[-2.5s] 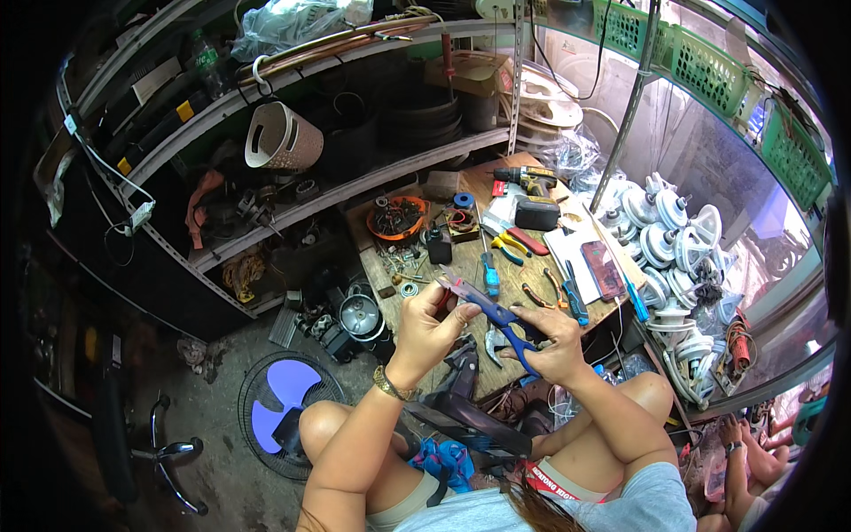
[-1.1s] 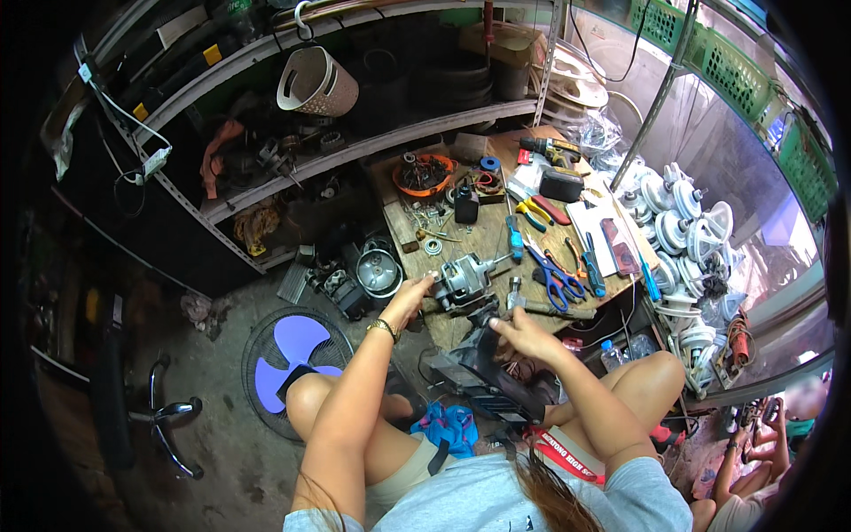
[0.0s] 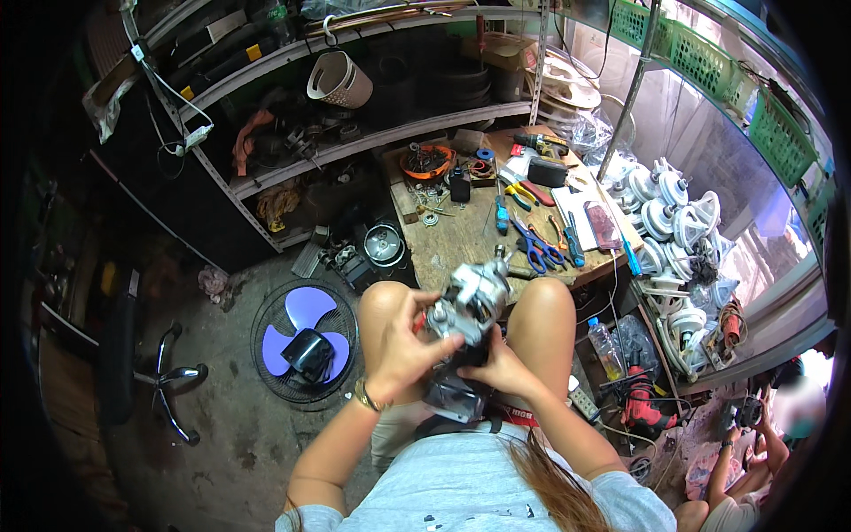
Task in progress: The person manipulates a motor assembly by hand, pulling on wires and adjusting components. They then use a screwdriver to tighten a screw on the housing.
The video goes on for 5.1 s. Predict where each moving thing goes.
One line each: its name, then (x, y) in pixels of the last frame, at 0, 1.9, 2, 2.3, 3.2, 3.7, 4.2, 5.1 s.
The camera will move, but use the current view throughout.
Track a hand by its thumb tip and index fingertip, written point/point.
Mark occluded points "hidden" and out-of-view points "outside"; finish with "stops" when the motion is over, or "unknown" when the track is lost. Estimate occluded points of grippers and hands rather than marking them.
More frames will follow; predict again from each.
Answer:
fan motor assembly with black stand: (465, 332) (495, 329) (495, 329) (493, 330) (504, 317) (509, 303) stops
black capacitor with red wires: (420, 321) (476, 277) (475, 277) (493, 292) (494, 308) (502, 316) (503, 318) (508, 323)
left hand: (463, 341)/(439, 296) (482, 282)/(479, 282) (484, 281)/(481, 281) (497, 295)/(498, 292) (499, 308)/(498, 304) (507, 321)/(502, 315) (507, 323)/(502, 318) (513, 327)/(507, 325)
right hand: (459, 374)/(481, 314) (713, 488)/(667, 508) (718, 477)/(679, 488) (533, 311)/(537, 274) (530, 317)/(534, 302) (527, 317)/(529, 307) (529, 314)/(532, 304) (525, 326)/(527, 323)

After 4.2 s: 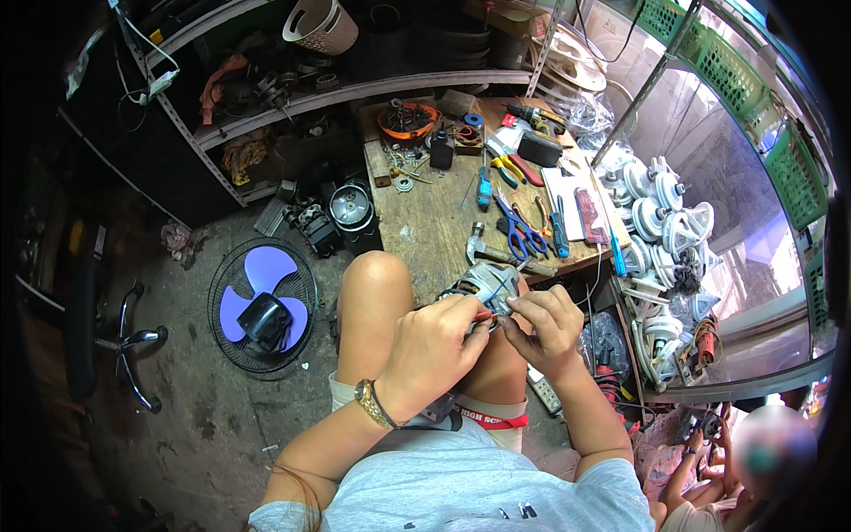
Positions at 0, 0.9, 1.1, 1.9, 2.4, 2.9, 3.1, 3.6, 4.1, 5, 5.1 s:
fan motor assembly with black stand: (485, 298) (482, 298) (485, 299) (480, 298) (481, 299) (480, 298) (479, 298) (475, 300) (466, 321) stops
black capacitor with red wires: (477, 318) (482, 324) (479, 331) (474, 328) (475, 328) (478, 329) (471, 328) (467, 313) (457, 301) (449, 298) (447, 297)
left hand: (481, 324)/(476, 317) (488, 330)/(480, 326) (485, 335)/(480, 329) (482, 329)/(481, 323) (476, 329)/(481, 320) (481, 331)/(483, 321) (478, 329)/(480, 320) (470, 321)/(471, 312) (466, 307)/(464, 300) (465, 301)/(458, 294) (463, 300)/(457, 293)
right hand: (507, 314)/(512, 306) (500, 327)/(503, 323) (496, 330)/(496, 335) (502, 329)/(507, 321) (505, 326)/(510, 326) (497, 320)/(504, 327) (500, 324)/(510, 311) (490, 311)/(496, 317) (493, 306)/(492, 297) (489, 299)/(489, 282) (491, 302)/(491, 289)

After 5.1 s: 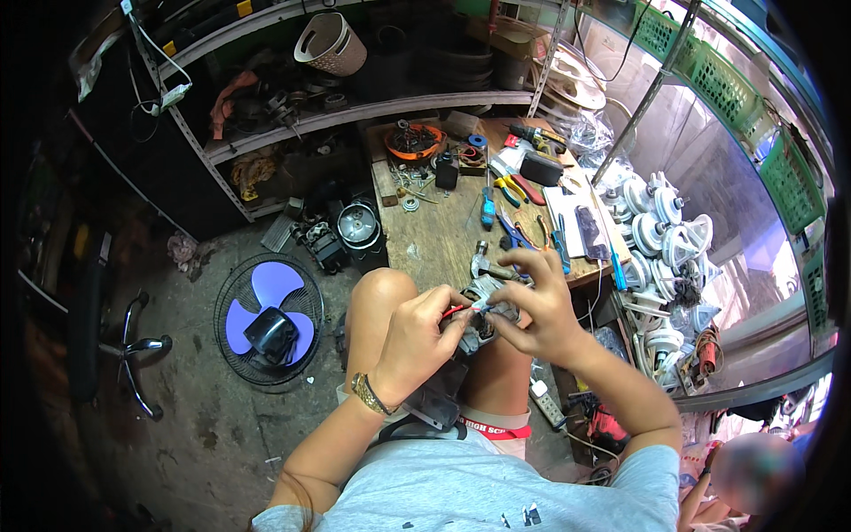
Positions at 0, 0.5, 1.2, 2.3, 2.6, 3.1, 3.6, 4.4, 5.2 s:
black capacitor with red wires: (453, 311) (453, 315) (455, 318) (460, 300) (458, 288) (461, 272) (469, 264) (478, 270) (486, 277)
left hand: (469, 313)/(463, 307) (464, 316)/(462, 308) (471, 315)/(466, 308) (475, 305)/(472, 289) (468, 295)/(460, 264) (448, 270)/(436, 255) (483, 318)/(484, 294) (490, 302)/(482, 286) (492, 295)/(482, 289)
right hand: (495, 316)/(495, 303) (477, 320)/(482, 305) (482, 318)/(491, 310) (483, 319)/(491, 302) (485, 301)/(488, 268) (484, 265)/(494, 260) (490, 264)/(496, 263) (497, 292)/(502, 286) (509, 281)/(512, 268)

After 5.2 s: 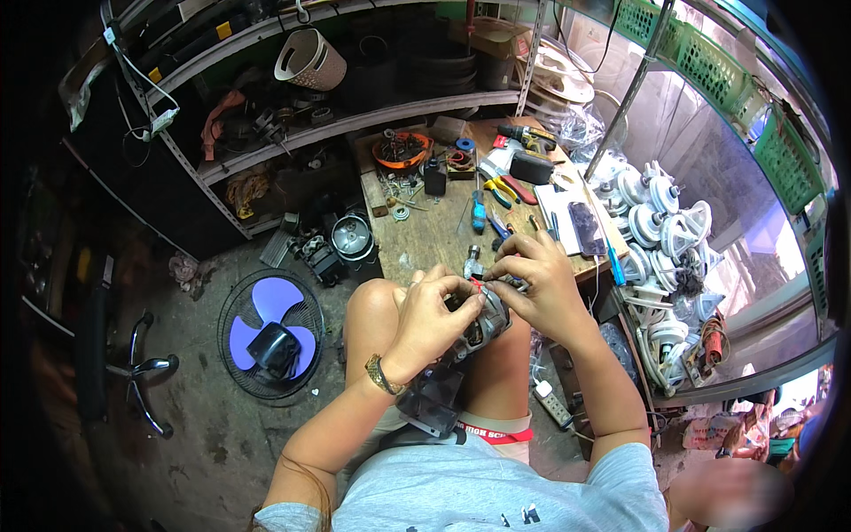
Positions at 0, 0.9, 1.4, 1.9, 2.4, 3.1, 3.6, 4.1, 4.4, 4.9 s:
fan motor assembly with black stand: (468, 338) (470, 338) (470, 337) (475, 337) (478, 332) (483, 330) (477, 333) stops
right hand: (496, 286)/(498, 273) (492, 291)/(493, 290) (490, 299)/(492, 296) (491, 297)/(496, 291) (501, 296)/(500, 281) (494, 294)/(498, 305) (508, 298)/(499, 288) (506, 299)/(503, 285) (498, 291)/(500, 288) (507, 305)/(504, 291)

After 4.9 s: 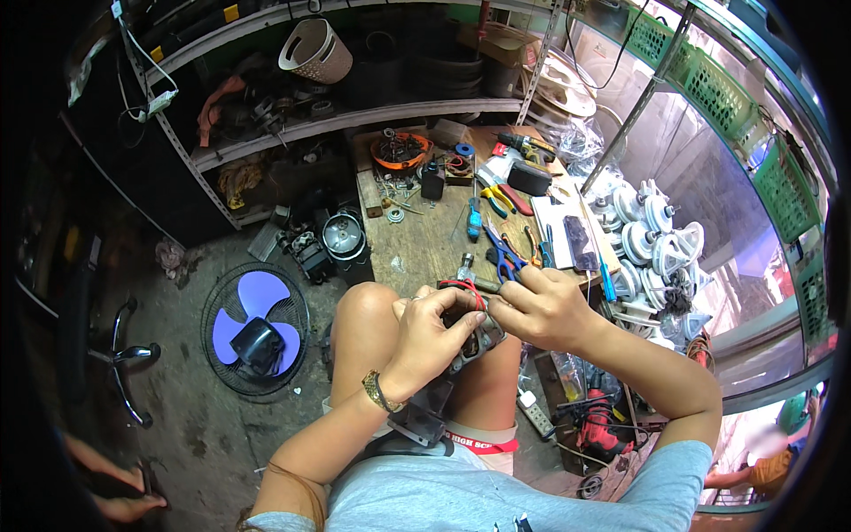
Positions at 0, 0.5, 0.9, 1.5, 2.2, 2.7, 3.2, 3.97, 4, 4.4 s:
fan motor assembly with black stand: (472, 346) (473, 343) (473, 344) (472, 343) (472, 345) (470, 346) (467, 347) (451, 357) stops
black capacitor with red wires: (457, 286) (456, 285) (460, 279) (461, 281) (454, 283) (450, 287) (457, 281) (461, 288) (461, 289) (471, 302)
left hand: (480, 317)/(474, 307) (478, 315)/(475, 307) (479, 317)/(476, 307) (478, 315)/(474, 303) (476, 313)/(470, 306) (475, 321)/(470, 309) (474, 319)/(471, 304) (471, 322)/(471, 294) (469, 322)/(470, 294) (460, 299)/(473, 285)
right hand: (503, 317)/(502, 304) (501, 317)/(506, 305) (487, 308)/(489, 317) (493, 310)/(492, 299) (486, 306)/(491, 301) (480, 314)/(481, 306) (477, 314)/(479, 307) (485, 314)/(496, 303) (485, 313)/(496, 303) (486, 315)/(488, 308)

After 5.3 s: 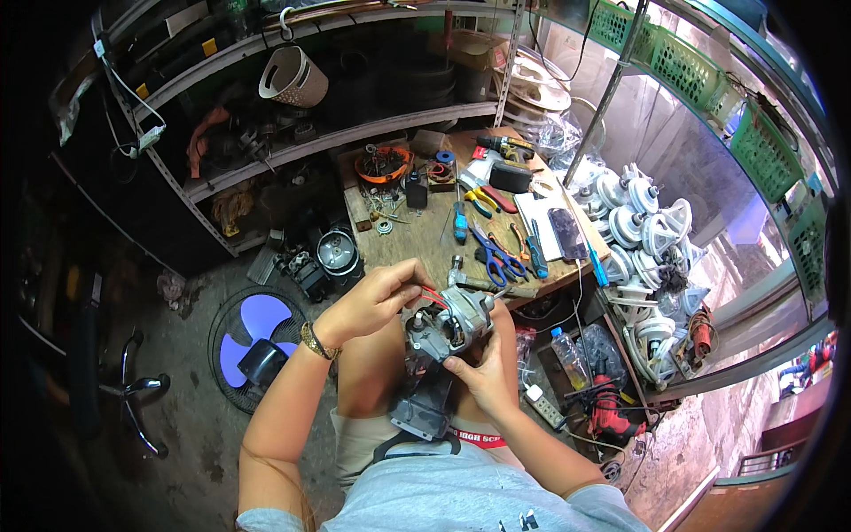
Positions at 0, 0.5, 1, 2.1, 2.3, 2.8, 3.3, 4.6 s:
fan motor assembly with black stand: (441, 346) (437, 340) (434, 329) (439, 258) (441, 264) (431, 272) stops
black capacitor with red wires: (429, 294) (417, 295) (411, 302) (400, 317) (401, 328) (405, 342) (407, 331) hidden
left hand: (419, 294)/(424, 292) (422, 301)/(422, 294) (415, 314)/(409, 308) (399, 321)/(399, 323) (404, 330)/(405, 327) (408, 335)/(408, 328) (406, 331)/(407, 332) (408, 335)/(403, 339)
right hand: (441, 362)/(486, 308) (442, 334)/(467, 302) (436, 316)/(461, 302) (426, 303)/(404, 256) (430, 308)/(404, 271) (415, 319)/(410, 289) (412, 326)/(411, 327) (422, 237)/(430, 214)

